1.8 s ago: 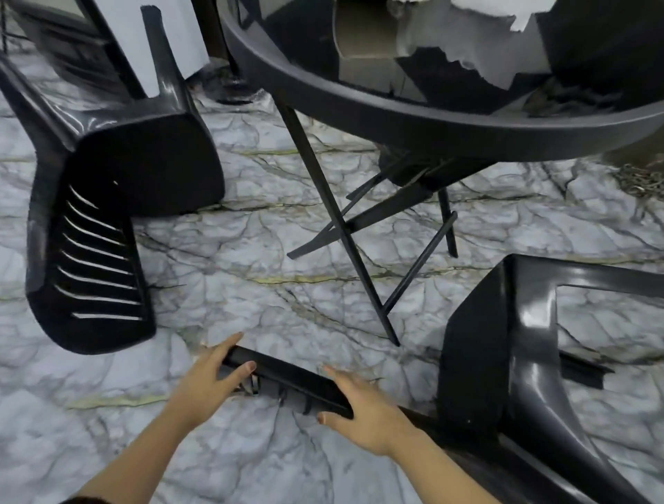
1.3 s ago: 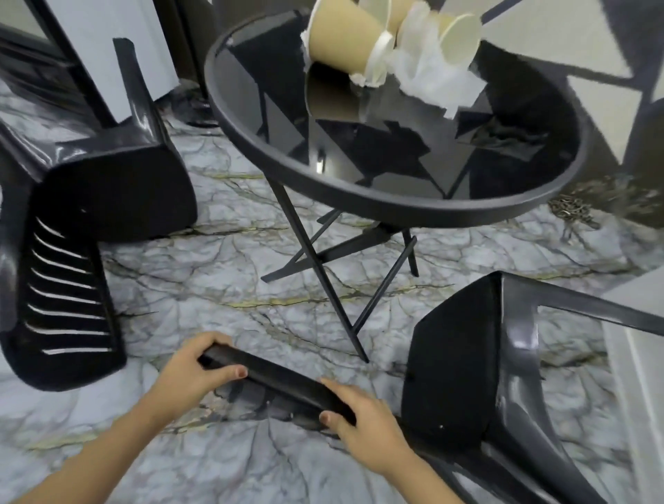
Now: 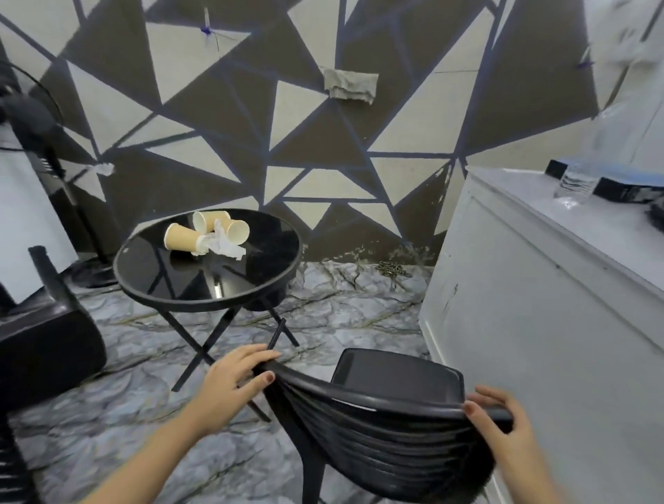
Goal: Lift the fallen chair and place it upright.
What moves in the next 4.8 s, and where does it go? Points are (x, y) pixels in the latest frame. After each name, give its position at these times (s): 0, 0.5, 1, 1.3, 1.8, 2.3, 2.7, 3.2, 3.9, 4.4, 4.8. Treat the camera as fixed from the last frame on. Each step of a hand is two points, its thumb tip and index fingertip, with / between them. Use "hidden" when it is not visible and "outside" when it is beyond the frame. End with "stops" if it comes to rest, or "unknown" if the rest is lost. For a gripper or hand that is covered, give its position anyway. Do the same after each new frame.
black plastic chair: (386, 421) (426, 453) (412, 451) (367, 432) (292, 409) (288, 381) (293, 372) (301, 380) (297, 361) stops
left hand: (274, 372)/(284, 355) (394, 412)/(382, 369) (381, 413)/(353, 390) (295, 381)/(273, 371) (226, 352)/(196, 349) (287, 348)/(248, 355) (304, 327)/(282, 325) (330, 323)/(296, 334) (269, 380)/(243, 361) outside outside
right hand: (459, 412)/(468, 395) outside/(623, 482) (603, 465)/(597, 455) (499, 351)/(491, 354) (394, 275)/(381, 285) (372, 254)/(367, 258) (380, 250)/(376, 257) (382, 253)/(377, 254) (266, 322)/(253, 308) outside/(125, 484) outside

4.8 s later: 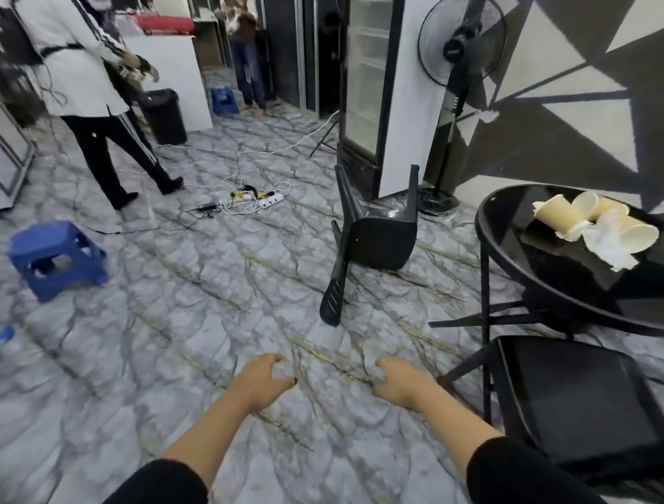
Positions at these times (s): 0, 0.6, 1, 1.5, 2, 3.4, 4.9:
black plastic chair: (368, 241) (368, 241) (368, 241) (368, 241) (368, 241) (366, 230) (350, 164)
left hand: (297, 373)/(280, 352) (297, 277)/(287, 267) (283, 230)/(278, 223) (271, 190)/(272, 185) (311, 157)/(316, 155) (343, 233)/(351, 241) (337, 143)/(339, 135)
right hand: (371, 385)/(379, 366) (355, 292)/(361, 286) (325, 242)/(335, 236) (302, 204)/(316, 201) (335, 179)/(350, 178) (342, 256)/(348, 265) (336, 127)/(344, 129)

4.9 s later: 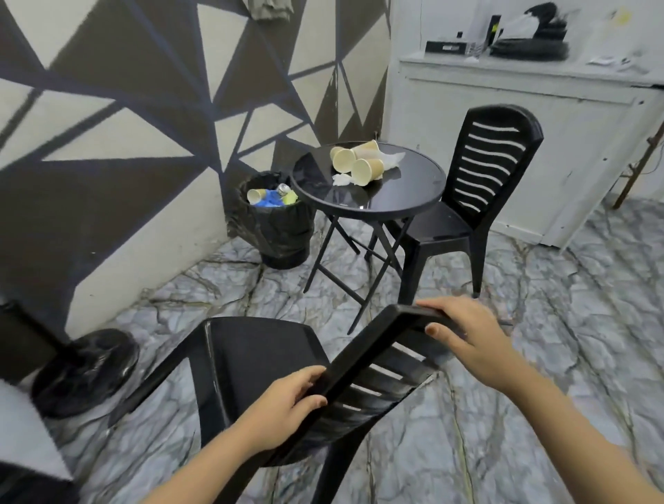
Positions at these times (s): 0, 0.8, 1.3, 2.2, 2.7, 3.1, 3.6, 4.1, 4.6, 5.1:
black plastic chair: (296, 395) (167, 468) (133, 497) (189, 464) (280, 390) (288, 347) (302, 310) (326, 273) stops
left hand: (324, 397)/(336, 372) outside outside outside (87, 368)/(106, 355) (126, 260)/(149, 262) (172, 209)/(171, 208) (235, 188)/(234, 179) (246, 182)/(249, 174) (239, 187)/(239, 186)
right hand: (425, 319)/(416, 304) (222, 455)/(209, 452) (167, 483)/(164, 432) (233, 492)/(235, 460) (347, 389)/(347, 367) (349, 275)/(338, 272) (350, 232)/(341, 225) (380, 219)/(362, 211) (358, 220)/(350, 220) (352, 227)/(346, 213)

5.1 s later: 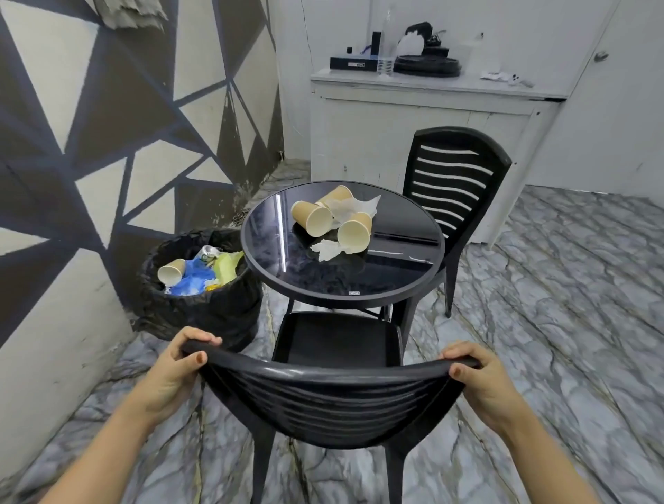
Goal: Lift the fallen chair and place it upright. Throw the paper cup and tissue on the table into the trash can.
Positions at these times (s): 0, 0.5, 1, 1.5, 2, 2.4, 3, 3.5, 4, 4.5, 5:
black plastic chair: (334, 387) (336, 387) (339, 390) (345, 366) (345, 366) (345, 366) (345, 366) (345, 366) hidden hidden hidden
left hand: (214, 352)/(208, 344) (214, 366)/(223, 344) (231, 365)/(227, 335) (192, 346)/(193, 336) (62, 432)/(49, 403) outside outside (120, 254)/(125, 248) (258, 203)/(267, 198) (305, 209)/(323, 193) (302, 220)/(318, 198)
right hand: (443, 370)/(447, 364) (452, 380)/(458, 376) (461, 387)/(457, 377) (429, 370)/(427, 336) (166, 442)/(183, 369) (26, 461)/(52, 397) (54, 380)/(85, 342) (163, 266)/(183, 249) (281, 208)/(297, 197) (332, 209)/(358, 198) (341, 224)/(366, 210)

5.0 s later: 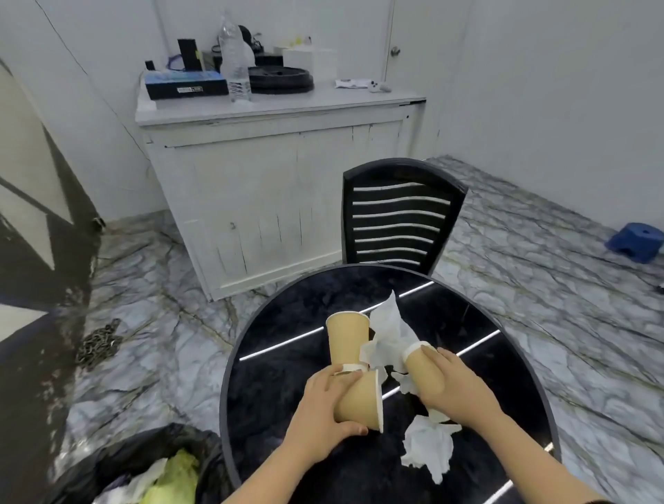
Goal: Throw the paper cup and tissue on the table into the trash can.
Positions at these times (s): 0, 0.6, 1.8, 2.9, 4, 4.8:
brown paper cup: (358, 398) (140, 418) hidden hidden outside outside
brown paper cup: (426, 372) (200, 355) hidden hidden outside outside
brown paper cup: (348, 337) (348, 337) (348, 337) (346, 330) (54, 484) outside
large white tissue: (389, 333) (389, 333) (389, 333) (382, 328) (129, 435) outside
left hand: (368, 430)/(363, 370) (151, 434)/(104, 406) (111, 423)/(81, 414) (360, 329)/(346, 299) (86, 472)/(54, 436) outside
right hand: (418, 392)/(425, 342) (184, 390)/(186, 319) (135, 422)/(145, 367) (371, 339)/(376, 307) (149, 415)/(141, 408) outside

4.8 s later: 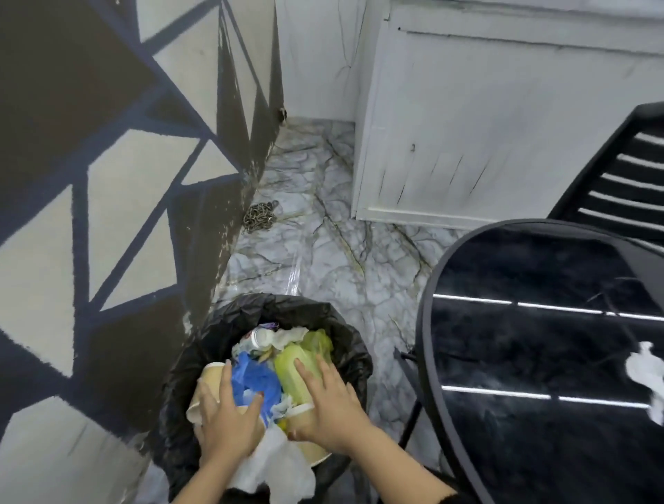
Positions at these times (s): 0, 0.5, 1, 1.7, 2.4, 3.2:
brown paper cup: (211, 393) (230, 374) hidden hidden hidden hidden
torn white tissue scrap: (647, 374) (647, 374) (647, 374) outside (602, 344) (248, 400)
crumpled white tissue: outside outside outside outside (644, 414) (301, 394)
left hand: (259, 388)/(226, 360) (330, 314)/(306, 283) outside outside (616, 343)/(615, 320) (240, 406)/(239, 384)
right hand: (286, 432)/(295, 359) (390, 343)/(398, 282) outside outside outside (302, 402)/(302, 380)

